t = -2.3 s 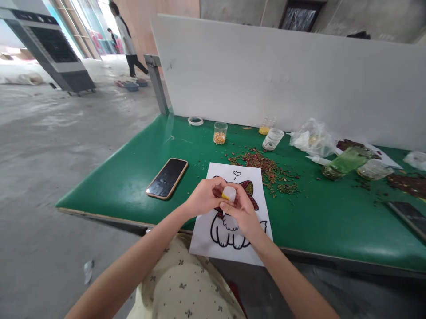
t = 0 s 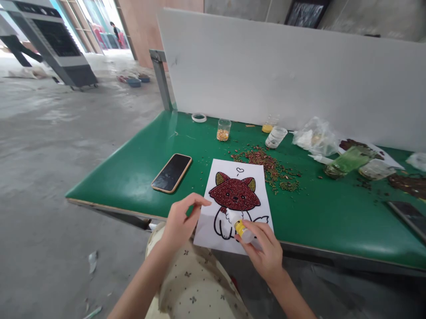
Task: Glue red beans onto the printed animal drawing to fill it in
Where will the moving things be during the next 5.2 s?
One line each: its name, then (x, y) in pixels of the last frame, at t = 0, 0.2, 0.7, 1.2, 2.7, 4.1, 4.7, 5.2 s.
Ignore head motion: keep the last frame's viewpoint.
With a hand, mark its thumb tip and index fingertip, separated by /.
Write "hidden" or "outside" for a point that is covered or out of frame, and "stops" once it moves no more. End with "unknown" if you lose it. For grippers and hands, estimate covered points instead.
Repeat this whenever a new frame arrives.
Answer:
small white glue bottle with yellow label: (244, 231) (242, 234) (236, 231) (259, 233) (308, 183) stops
left hand: (198, 206)/(208, 207) (194, 218)/(203, 222) (197, 223)/(208, 228) (196, 224)/(208, 227) (196, 219)/(205, 227) (194, 222)/(203, 226) stops
right hand: (242, 236)/(241, 222) (244, 240)/(240, 226) (246, 245)/(229, 236) (268, 245)/(255, 234) (300, 185)/(337, 174) (255, 151)/(255, 151) (251, 152)/(250, 154) (250, 154)/(249, 156)

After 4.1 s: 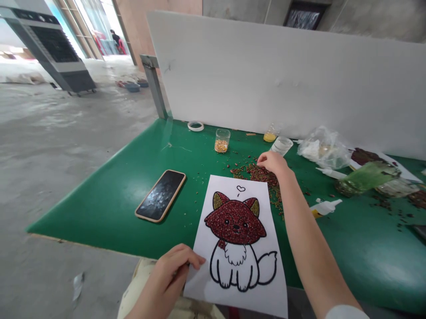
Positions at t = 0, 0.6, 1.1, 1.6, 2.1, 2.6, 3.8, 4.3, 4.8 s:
right hand: (258, 165)/(257, 165) (253, 166)/(252, 168) (252, 168)/(251, 171) (237, 179)/(237, 183) (233, 241)/(233, 246) (229, 243)/(229, 248) stops

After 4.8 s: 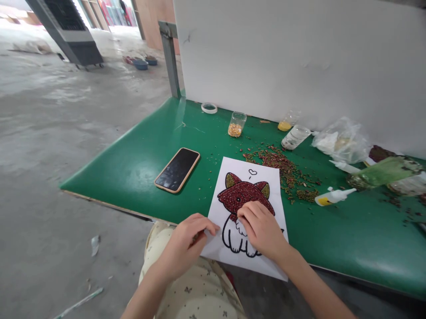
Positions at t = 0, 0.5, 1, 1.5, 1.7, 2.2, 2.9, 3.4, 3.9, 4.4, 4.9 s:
left hand: (201, 235)/(215, 238) (211, 244)/(236, 215) (212, 243)/(234, 215) (211, 243)/(235, 215) (211, 243)/(236, 215) (211, 243)/(234, 213) (210, 242)/(232, 209) (208, 230)/(230, 210) (225, 154)/(234, 155) (225, 155)/(233, 158) (224, 157)/(232, 160)
right hand: (243, 217)/(240, 221) (245, 232)/(237, 218) (245, 232)/(237, 216) (246, 233)/(236, 214) (243, 233)/(234, 213) (243, 234)/(232, 213) (243, 233)/(234, 211) (269, 195)/(261, 186) (261, 148)/(259, 148) (256, 152)/(255, 156) (257, 151)/(256, 155)

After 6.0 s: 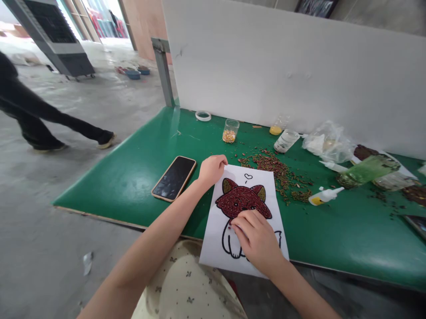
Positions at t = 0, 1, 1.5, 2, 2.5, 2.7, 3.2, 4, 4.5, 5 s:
left hand: (219, 163)/(227, 166) (220, 164)/(228, 167) (221, 165)/(228, 167) (221, 165)/(228, 168) (219, 165)/(226, 167) (219, 165)/(226, 168) (233, 168)/(243, 165) (229, 160)/(234, 160) (226, 161)/(233, 160) (224, 163)/(232, 161)
right hand: (236, 226)/(232, 228) (234, 223)/(232, 226) (248, 211)/(242, 207) (271, 179)/(279, 176) (283, 167)/(283, 168) (277, 170)/(277, 168) (269, 165)/(255, 162) (274, 166)/(271, 169) (289, 156)/(281, 159) (274, 151)/(272, 152)

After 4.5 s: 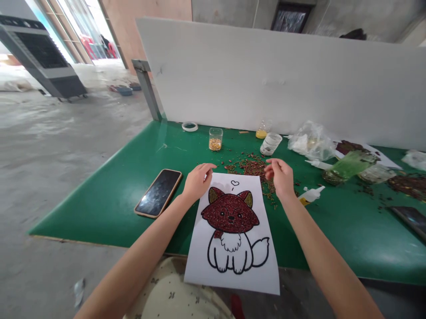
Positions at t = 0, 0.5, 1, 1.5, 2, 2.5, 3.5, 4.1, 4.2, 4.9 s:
right hand: (271, 160)/(265, 164) (260, 155)/(258, 156) (261, 158)/(259, 159) (259, 156)/(258, 159) (220, 220)/(218, 224) (218, 238)/(216, 242) (223, 238)/(220, 243) (226, 249)/(217, 244) stops

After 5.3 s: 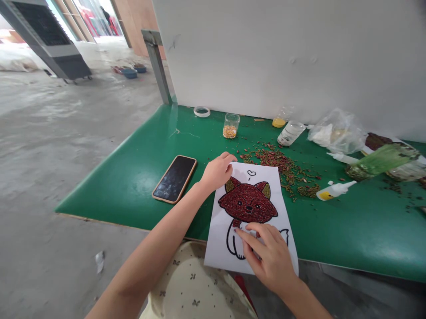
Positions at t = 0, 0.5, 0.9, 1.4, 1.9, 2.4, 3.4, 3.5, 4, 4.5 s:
left hand: (229, 166)/(237, 164) (230, 166)/(237, 164) (229, 166)/(236, 165) (230, 166)/(237, 166) (230, 168)/(237, 166) (221, 193)/(228, 197) (223, 239)/(236, 221) (222, 240)/(235, 221) (223, 239)/(235, 220) (223, 237)/(233, 216)
right hand: (248, 241)/(235, 230) (246, 242)/(235, 230) (244, 229)/(240, 229) (241, 227)/(237, 229) (240, 225)/(238, 228) (248, 218)/(245, 221) (244, 242)/(234, 228) (244, 243)/(234, 228) (247, 243)/(239, 230) (285, 214)/(283, 214)

